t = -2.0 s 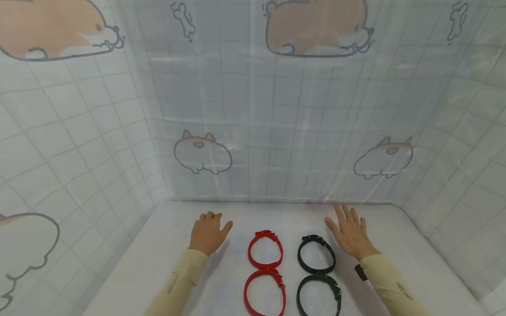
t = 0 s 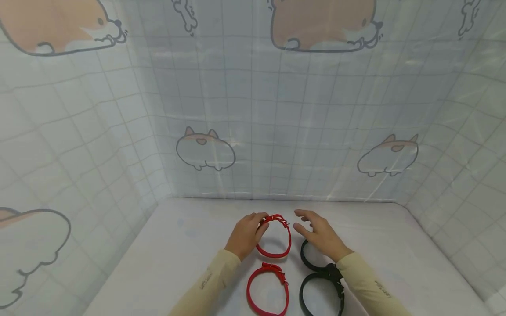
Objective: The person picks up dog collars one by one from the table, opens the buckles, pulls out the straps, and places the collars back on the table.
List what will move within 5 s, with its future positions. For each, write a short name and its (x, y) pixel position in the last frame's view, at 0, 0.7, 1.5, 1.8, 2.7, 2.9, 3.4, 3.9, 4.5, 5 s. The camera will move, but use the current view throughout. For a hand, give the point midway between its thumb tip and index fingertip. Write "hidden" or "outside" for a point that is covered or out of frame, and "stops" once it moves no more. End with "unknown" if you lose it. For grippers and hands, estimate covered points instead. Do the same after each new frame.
small red dog collar: (274, 237) (277, 242) (279, 246) (276, 246) (273, 245) (273, 245) (274, 243) (275, 241) stops
left hand: (262, 223) (267, 229) (276, 234) stops
right hand: (288, 221) (275, 230) (275, 235) (277, 234) (276, 236) (277, 236) (277, 233) (280, 232) stops

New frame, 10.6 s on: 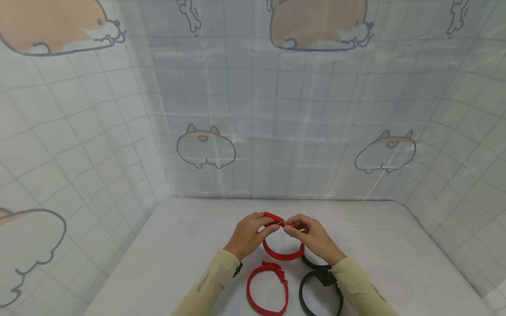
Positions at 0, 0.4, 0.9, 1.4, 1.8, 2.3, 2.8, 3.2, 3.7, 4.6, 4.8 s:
small red dog collar: (283, 239) (284, 237) (283, 239) (282, 240) (284, 242) (284, 241) (283, 240) (279, 239) (273, 220) (276, 215) (277, 215)
left hand: (272, 228) (271, 228) (271, 228) (270, 226) (271, 225) (272, 224) (268, 220) (260, 216) (242, 204) (236, 199) (230, 200)
right hand: (279, 229) (279, 228) (278, 229) (279, 228) (280, 227) (278, 226) (280, 225) (285, 221) (296, 203) (307, 199) (312, 204)

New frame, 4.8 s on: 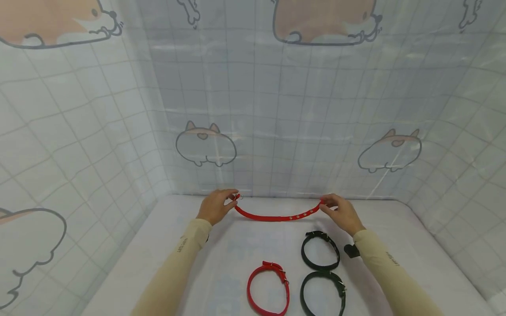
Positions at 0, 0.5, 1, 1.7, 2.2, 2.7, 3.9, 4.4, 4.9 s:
small black dog collar: (320, 251) (320, 251) (320, 251) (320, 251) (317, 253) (303, 244) (291, 230) (288, 234) (282, 238)
left hand: (230, 199) (221, 208) (222, 206) (285, 230) (297, 246) (286, 233) (278, 219) (285, 220) (284, 226)
right hand: (315, 204) (322, 221) (322, 218) (321, 220) (322, 223) (314, 220) (296, 220) (292, 222) (285, 227)

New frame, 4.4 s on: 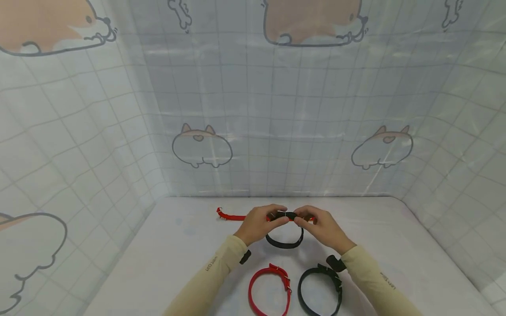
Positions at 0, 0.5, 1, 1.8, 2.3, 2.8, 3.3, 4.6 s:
small black dog collar: (285, 230) (280, 235) (279, 233) (279, 231) (277, 229) (278, 228) (278, 229) (274, 234)
left hand: (282, 217) (281, 223) (277, 222) (278, 222) (277, 222) (277, 222) (280, 222) (278, 231)
right hand: (288, 219) (282, 224) (283, 222) (284, 222) (283, 222) (284, 222) (284, 220) (279, 226)

